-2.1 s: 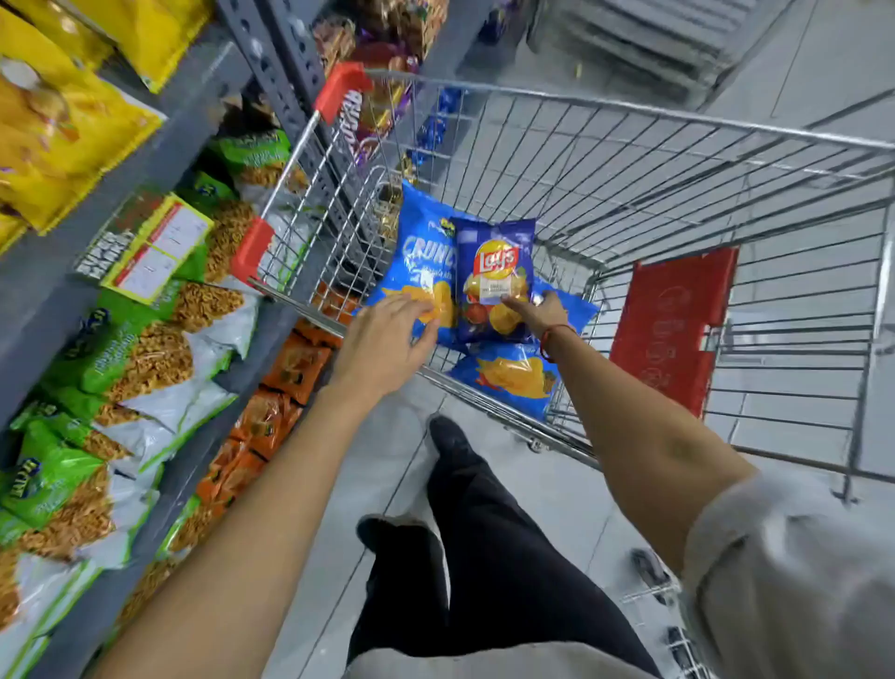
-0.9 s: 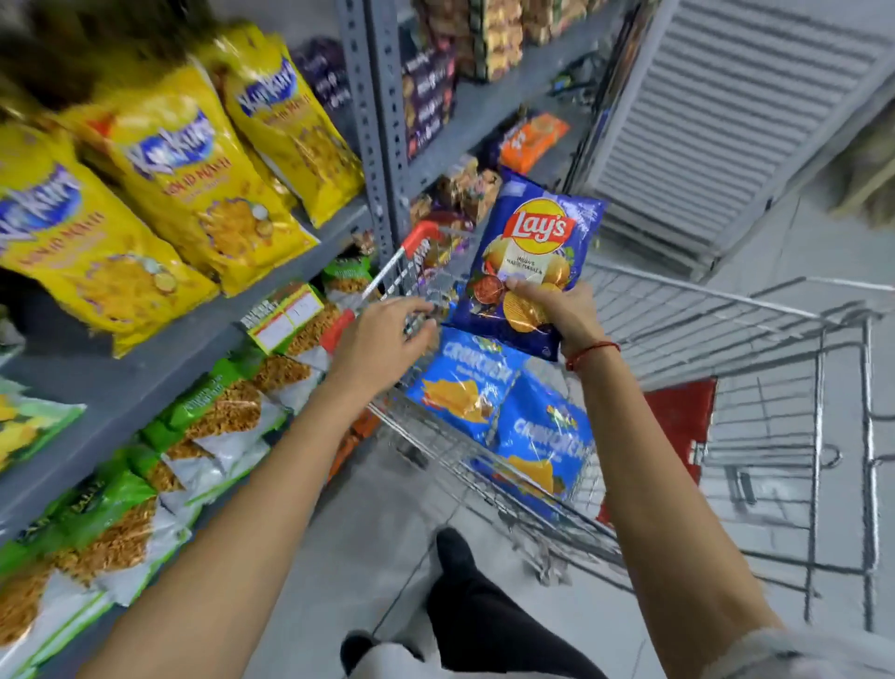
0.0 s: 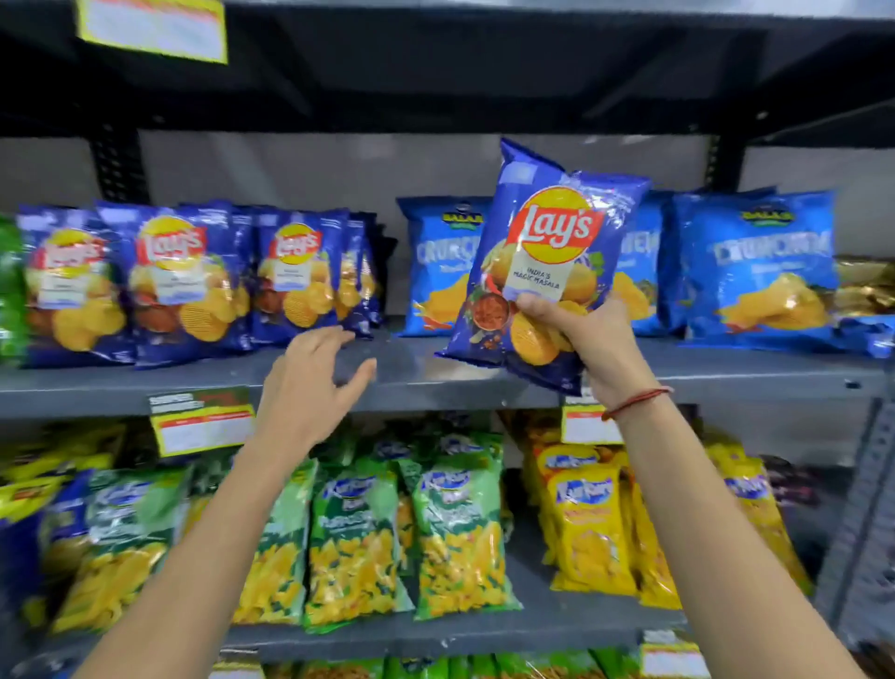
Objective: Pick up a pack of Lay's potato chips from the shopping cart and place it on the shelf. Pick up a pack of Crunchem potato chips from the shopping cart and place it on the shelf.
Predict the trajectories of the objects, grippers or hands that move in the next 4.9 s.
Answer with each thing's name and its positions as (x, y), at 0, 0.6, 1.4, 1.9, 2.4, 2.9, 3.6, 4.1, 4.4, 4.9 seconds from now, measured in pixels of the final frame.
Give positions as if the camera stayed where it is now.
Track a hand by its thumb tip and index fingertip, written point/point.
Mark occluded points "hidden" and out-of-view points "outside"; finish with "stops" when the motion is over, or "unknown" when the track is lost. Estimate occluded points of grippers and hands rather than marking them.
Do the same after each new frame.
dark blue Lay's chips bag: (543, 262) (332, 277) (316, 286) stops
blue Crunchem chips bag: outside outside outside outside outside outside outside outside outside (814, 280)
left hand: (374, 363)/(348, 340) (330, 394)/(294, 367) (350, 381)/(320, 362) (679, 528)/(660, 499) outside outside outside outside outside (789, 295)/(765, 288)
right hand: (517, 310)/(530, 280) (307, 290)/(341, 271) (409, 309)/(423, 304) (767, 540)/(771, 542) outside outside outside outside outside (840, 288)/(870, 280)

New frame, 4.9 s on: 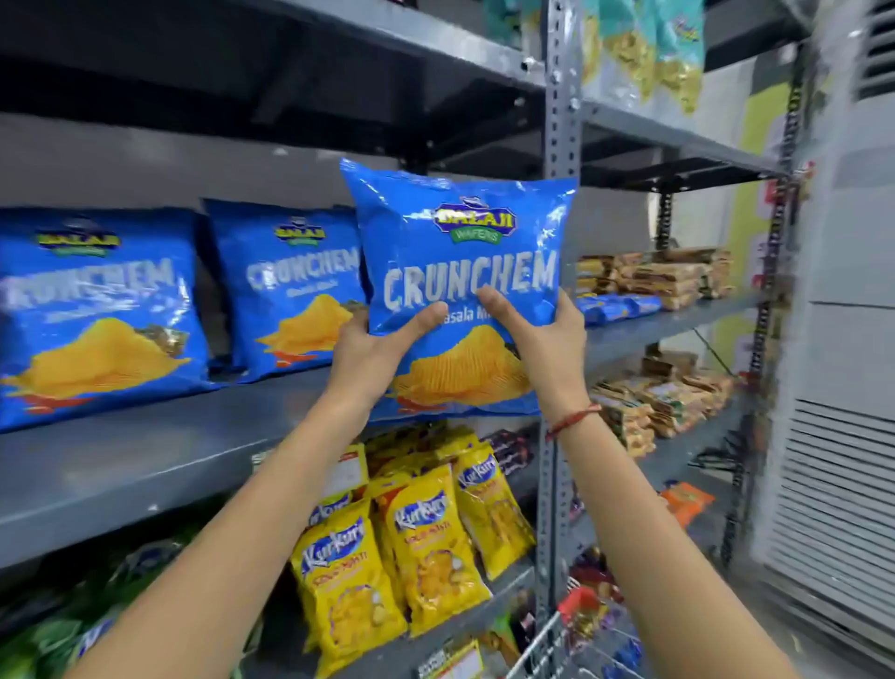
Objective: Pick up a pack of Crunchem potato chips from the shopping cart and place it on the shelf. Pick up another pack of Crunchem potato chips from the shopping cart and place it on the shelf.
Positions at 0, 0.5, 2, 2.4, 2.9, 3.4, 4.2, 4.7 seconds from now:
blue Crunchem chips bag: (461, 291) (313, 294) hidden hidden hidden hidden (268, 301) (268, 301)
blue Crunchem chips bag: outside outside outside outside outside outside (538, 326) (173, 257)
left hand: (443, 309)/(424, 305) (307, 296)/(277, 298) outside outside outside outside (516, 416)/(484, 353) (158, 358)/(127, 291)
right hand: (480, 297)/(500, 287) (336, 285)/(366, 280) outside outside outside outside (531, 338)/(562, 316) (128, 250)/(224, 229)

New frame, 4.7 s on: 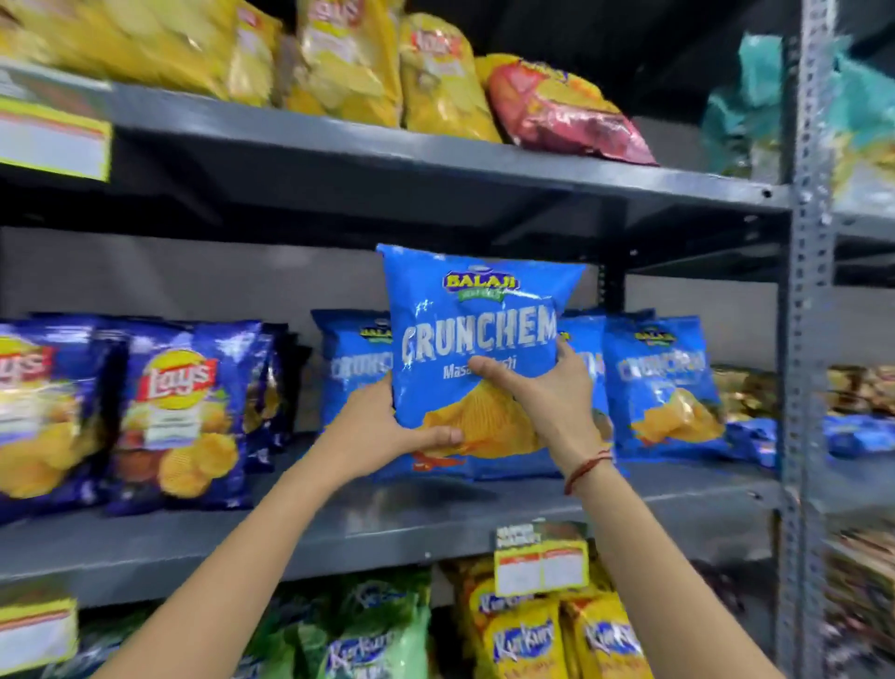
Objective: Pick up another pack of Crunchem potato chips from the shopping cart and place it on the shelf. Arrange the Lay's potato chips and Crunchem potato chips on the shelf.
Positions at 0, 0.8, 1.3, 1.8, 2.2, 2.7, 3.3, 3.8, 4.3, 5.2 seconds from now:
dark blue Lay's chips bag: (182, 413) (182, 413) (183, 413) (178, 408) (172, 403) (164, 410) stops
blue Crunchem chips bag: (590, 378) (590, 378) (590, 378) (590, 378) (590, 378) (590, 378) (590, 378) (590, 378) (590, 378) (560, 388)
blue Crunchem chips bag: (478, 361) (393, 397) (398, 398) (398, 398) (398, 398) (398, 398) (390, 399) (391, 392) stops
left hand: (464, 436)/(445, 382) (372, 470)/(344, 421) (191, 493)/(158, 464) (119, 524)/(110, 563) (113, 524)/(111, 558) (173, 486)/(168, 479) (368, 390)/(352, 407) (370, 408)/(359, 394) (367, 367)/(311, 340) (548, 411)/(517, 392)
right hand: (467, 359)/(504, 339) (391, 385)/(438, 366) (216, 435)/(270, 389) (173, 473)/(217, 424) (159, 474)/(213, 425) (276, 404)/(315, 373) (409, 368)/(422, 372) (411, 385)/(420, 371) (449, 371)/(490, 337) (561, 385)/(567, 371)

